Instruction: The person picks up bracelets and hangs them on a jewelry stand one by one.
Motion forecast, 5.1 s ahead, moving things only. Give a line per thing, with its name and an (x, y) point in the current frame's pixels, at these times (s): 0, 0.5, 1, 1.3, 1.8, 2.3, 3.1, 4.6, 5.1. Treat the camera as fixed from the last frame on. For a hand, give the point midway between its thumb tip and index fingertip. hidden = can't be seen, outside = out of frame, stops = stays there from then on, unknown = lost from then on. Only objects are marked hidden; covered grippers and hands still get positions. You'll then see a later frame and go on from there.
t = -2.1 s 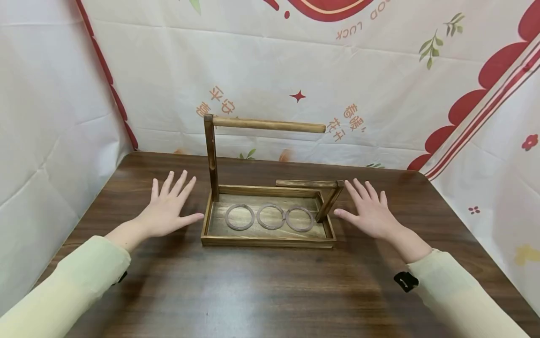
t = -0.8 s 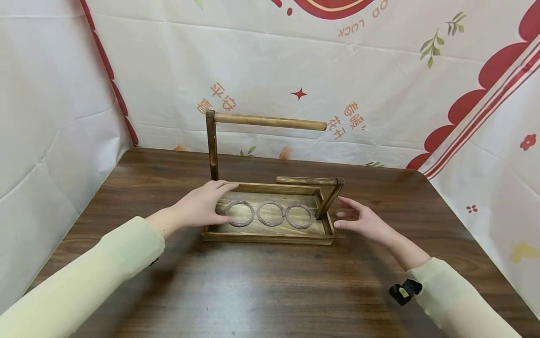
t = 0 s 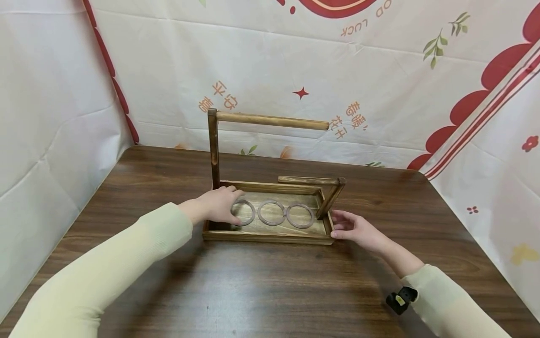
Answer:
pale lilac bangle: (242, 212) (242, 212) (244, 212) (245, 213) (248, 208) (251, 202) (256, 190) (274, 180) (279, 178)
left hand: (253, 208) (258, 213) (257, 215) (257, 215) (260, 208) (261, 202) (268, 191) (286, 181) (290, 179)

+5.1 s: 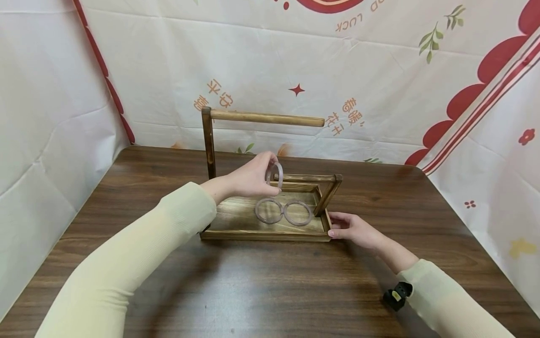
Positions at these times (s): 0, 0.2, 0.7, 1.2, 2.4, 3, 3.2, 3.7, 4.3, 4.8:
pale lilac bangle: (274, 177) (278, 176) (285, 175) (293, 176) (314, 175) (320, 181) (320, 183) (320, 185) stops
left hand: (287, 177) (289, 176) (297, 175) (305, 176) (326, 176) (331, 181) (331, 183) (331, 182) (322, 170) (303, 171)

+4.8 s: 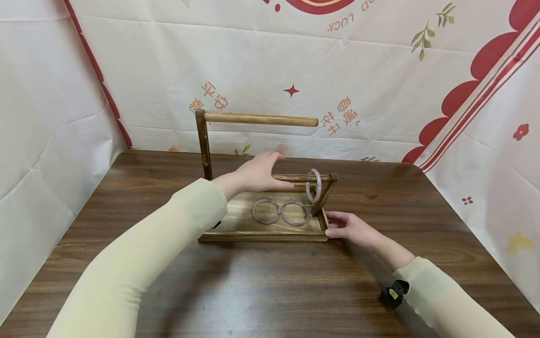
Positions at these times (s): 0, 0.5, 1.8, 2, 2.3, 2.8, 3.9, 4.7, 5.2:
pale lilac bangle: (266, 211) (266, 211) (266, 211) (266, 211) (270, 213) (271, 213) (267, 203) (262, 192) (259, 188)
left hand: (298, 171) (284, 178) (283, 209) (283, 210) (284, 211) (284, 211) (280, 202) (274, 193) (270, 187)

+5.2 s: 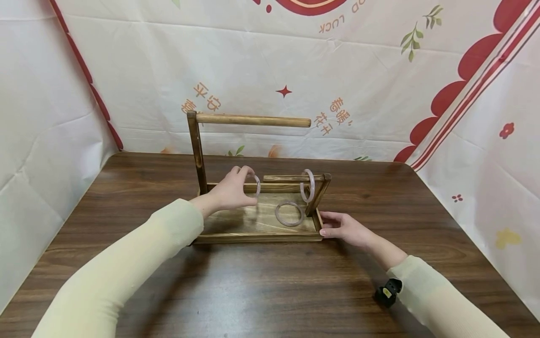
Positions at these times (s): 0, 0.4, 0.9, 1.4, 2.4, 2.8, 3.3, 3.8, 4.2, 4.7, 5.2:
pale lilac bangle: (252, 189) (250, 184) (253, 183) (252, 179) (264, 176) (271, 173) (279, 174) (286, 173) (290, 175) (294, 178) (298, 183)
left hand: (264, 188) (263, 184) (266, 182) (265, 179) (277, 175) (284, 172) (293, 173) (299, 173) (303, 175) (306, 178) (309, 180)

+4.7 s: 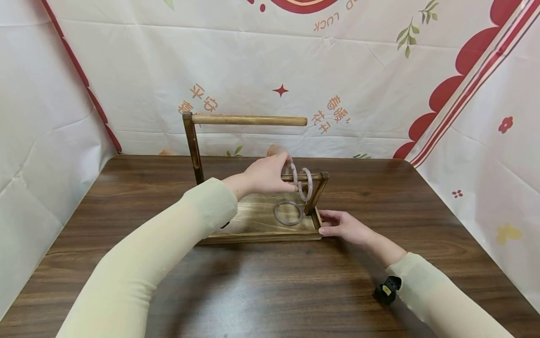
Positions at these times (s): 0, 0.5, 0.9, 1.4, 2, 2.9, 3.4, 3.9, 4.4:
left hand: (303, 177) (306, 179) (306, 174) (292, 167) (283, 171) (273, 193) (282, 203) (289, 207) (295, 213)

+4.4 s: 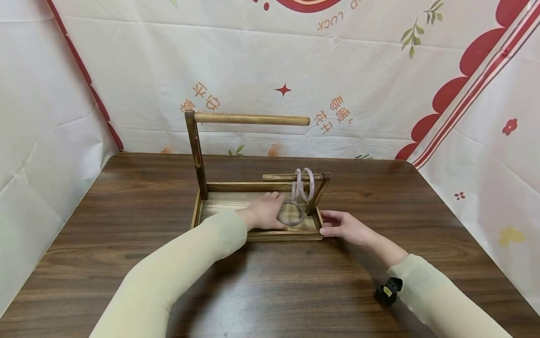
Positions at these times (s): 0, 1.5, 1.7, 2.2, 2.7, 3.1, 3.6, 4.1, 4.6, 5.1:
pale lilac bangle: (289, 213) (283, 215) (280, 213) (272, 207) (266, 203) (258, 198) (253, 192) (249, 188) (249, 185) (250, 182)
left hand: (297, 213) (294, 217) (290, 215) (284, 207) (277, 203) (270, 198) (265, 193) (262, 188) (261, 186) (264, 181)

